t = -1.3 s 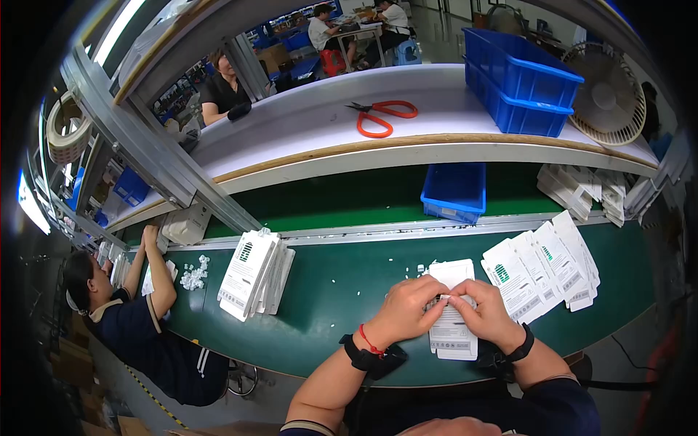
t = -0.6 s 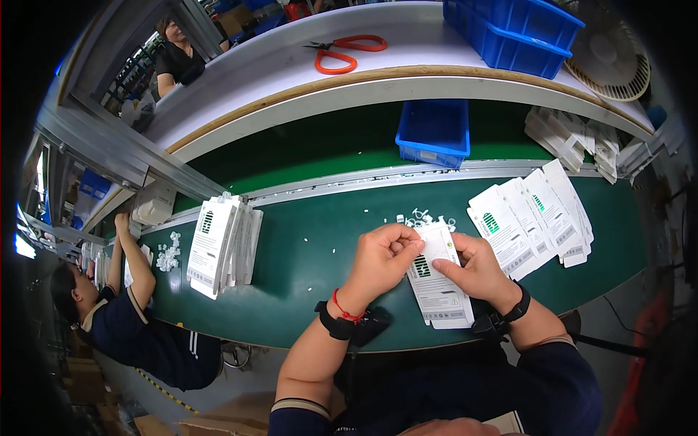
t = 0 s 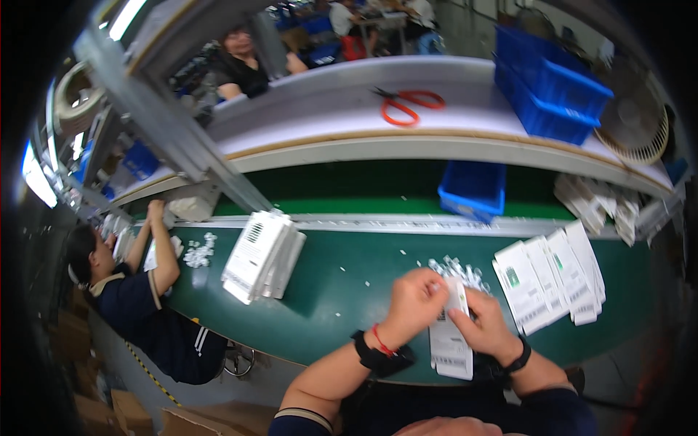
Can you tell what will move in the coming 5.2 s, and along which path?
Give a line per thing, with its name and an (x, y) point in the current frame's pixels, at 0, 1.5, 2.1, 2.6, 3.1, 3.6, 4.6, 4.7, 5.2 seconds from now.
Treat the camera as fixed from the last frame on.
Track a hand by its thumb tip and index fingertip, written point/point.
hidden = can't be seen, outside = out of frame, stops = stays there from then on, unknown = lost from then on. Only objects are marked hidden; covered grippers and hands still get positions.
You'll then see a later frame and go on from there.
white flat battery carton with green logo: (452, 329) (456, 338) (452, 307) (455, 297) (446, 318) (446, 317) (459, 293) (459, 293) (451, 297)
left hand: (443, 287)/(441, 287) (469, 307)/(468, 285) (450, 271)/(448, 273) (440, 274)/(451, 259) (411, 327)/(479, 278) (425, 330)/(476, 281) (456, 284)/(464, 293) (455, 286)/(463, 292) (445, 272)/(463, 282)
right hand: (453, 314)/(449, 290) (478, 293)/(490, 294) (475, 289)/(469, 285) (468, 300)/(458, 292) (461, 320)/(450, 306) (456, 328)/(452, 323) (465, 310)/(457, 307) (465, 312)/(457, 307) (455, 323)/(448, 315)

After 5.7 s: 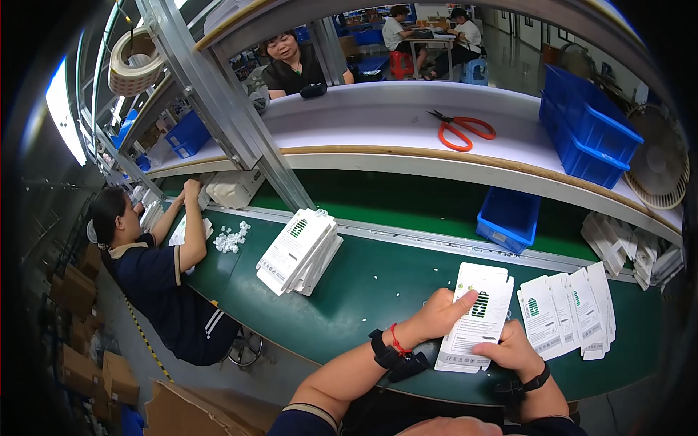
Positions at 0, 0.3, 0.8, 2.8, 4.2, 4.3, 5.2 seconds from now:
white flat battery carton with green logo: (476, 318) (470, 340) (500, 298) (460, 310) (478, 297) (478, 296) (281, 231)
left hand: (473, 294)/(485, 306) (487, 321)/(480, 331) (484, 315)/(476, 277) (473, 334)/(493, 294) (474, 322)/(481, 268) (473, 320)/(478, 265) (299, 243)/(267, 222)
right hand: (475, 351)/(469, 337) (511, 303)/(502, 320) (547, 283)/(532, 290) (488, 320)/(492, 305) (509, 308)/(515, 288) (500, 314)/(511, 285) (542, 296)/(559, 274)

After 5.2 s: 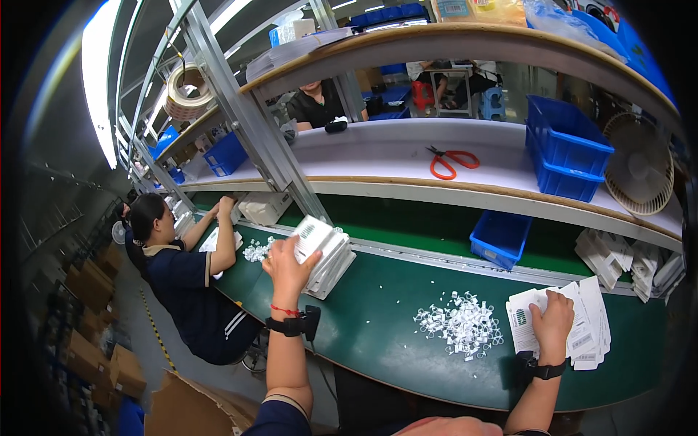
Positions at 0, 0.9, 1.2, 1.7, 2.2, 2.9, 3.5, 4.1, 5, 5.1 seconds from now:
white flat battery carton with green logo: (528, 323) (522, 321) (519, 320) (517, 322) (513, 322) (512, 321) (512, 322) (533, 318) (527, 300) (526, 300)
left hand: (319, 255)/(294, 236) (458, 319)/(458, 313) (457, 320)/(458, 315) (455, 319)/(458, 316) (455, 312)/(458, 308) (455, 305)/(460, 302) (453, 307)/(458, 304) (457, 305)/(458, 297) (451, 294)/(454, 290) (450, 295)/(452, 292)
right hand: (533, 310)/(550, 290) (519, 335)/(541, 304) (518, 334)/(537, 305) (509, 339)/(535, 305) (506, 348)/(527, 305) (507, 344)/(528, 304) (505, 344)/(530, 304) (541, 316)/(545, 303) (539, 289)/(543, 270) (537, 291)/(542, 272)

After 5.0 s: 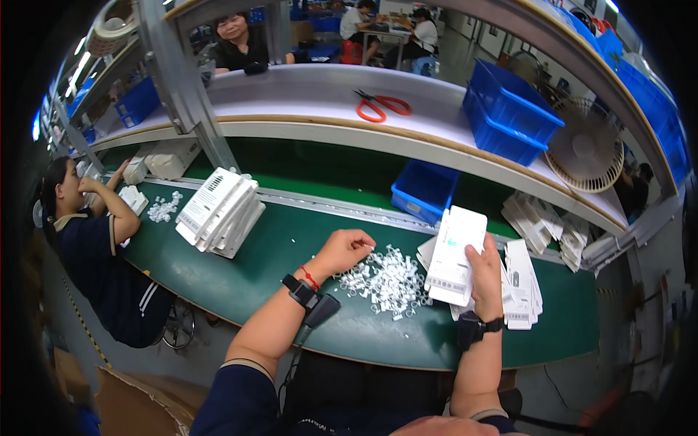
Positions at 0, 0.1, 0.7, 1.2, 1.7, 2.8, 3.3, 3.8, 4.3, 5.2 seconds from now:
white flat battery carton with green logo: (456, 255) (455, 255) (451, 256) (443, 260) (438, 266) (419, 290) (403, 301) (397, 306) stops
small white plastic hang hook: (369, 246) (366, 246) (363, 244) (363, 246) (363, 248) hidden hidden hidden (394, 281) (395, 278)
left hand: (368, 247)/(370, 243) (367, 249)/(369, 245) (364, 247)/(366, 244) (364, 248)/(365, 245) (363, 250)/(365, 248) (372, 243)/(374, 241) (390, 269)/(390, 265) (393, 282)/(394, 277) stops
right hand: (465, 246)/(469, 227) (464, 247)/(467, 228) (460, 248)/(463, 227) (453, 253)/(463, 224) (446, 258)/(453, 231) (425, 272)/(418, 266) (405, 286)/(402, 276) (398, 288)/(400, 282) stops

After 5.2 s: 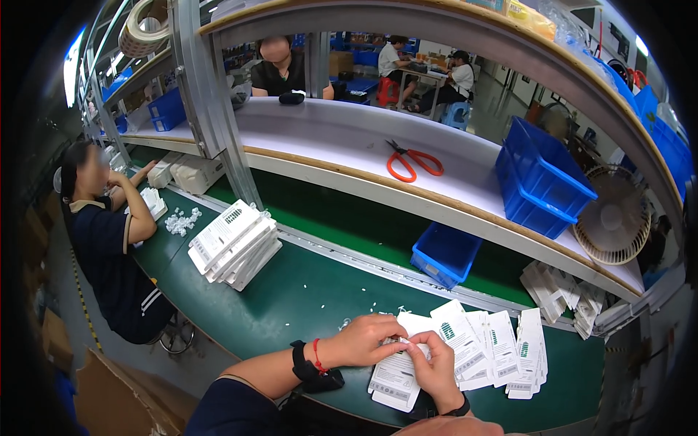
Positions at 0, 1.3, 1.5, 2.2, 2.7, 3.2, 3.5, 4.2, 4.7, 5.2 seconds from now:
white flat battery carton with green logo: (401, 363) (394, 368) (394, 370) (405, 371) (404, 381) (394, 374) (388, 332) (373, 342) (376, 341) (393, 344)
left hand: (403, 348)/(404, 340) (396, 326)/(396, 327) (400, 329)/(400, 328) (404, 336)/(402, 335) (413, 354)/(417, 335) (409, 350)/(417, 324) (386, 311)/(388, 294) (345, 328)/(413, 317) (364, 338)/(409, 318) (387, 338)/(406, 320)
right hand: (408, 346)/(411, 344) (401, 351)/(400, 329) (402, 353)/(402, 335) (413, 345)/(407, 336) (420, 343)/(427, 340) (429, 337)/(432, 334) (419, 339)/(418, 331) (389, 355)/(379, 354) (397, 356)/(401, 358) (395, 370)/(392, 364)

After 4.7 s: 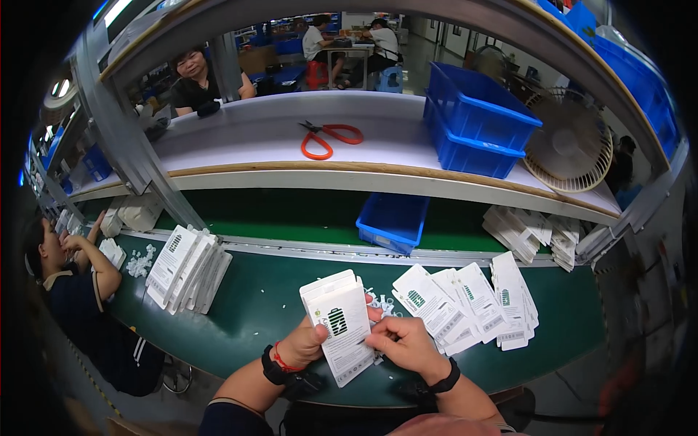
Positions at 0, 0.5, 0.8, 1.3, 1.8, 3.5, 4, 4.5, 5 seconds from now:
white flat battery carton with green logo: (341, 327) (361, 326) (377, 317) (380, 314) (400, 310) (368, 332) (390, 303) (357, 307) (347, 312)
left hand: (318, 331)/(369, 296) (351, 322)/(368, 298) (362, 312)/(375, 316) (369, 310)/(376, 320) (384, 332)/(380, 340) (366, 313)/(373, 325) (374, 320)/(377, 297) (378, 336)/(371, 276) (372, 339)/(364, 279)
right hand: (369, 336)/(376, 337) (372, 351)/(368, 345) (390, 333)/(385, 334) (399, 342)/(393, 332) (424, 297)/(416, 294) (396, 324)/(385, 325) (415, 296)/(403, 314) (395, 309)/(384, 310) (388, 316)/(379, 298)

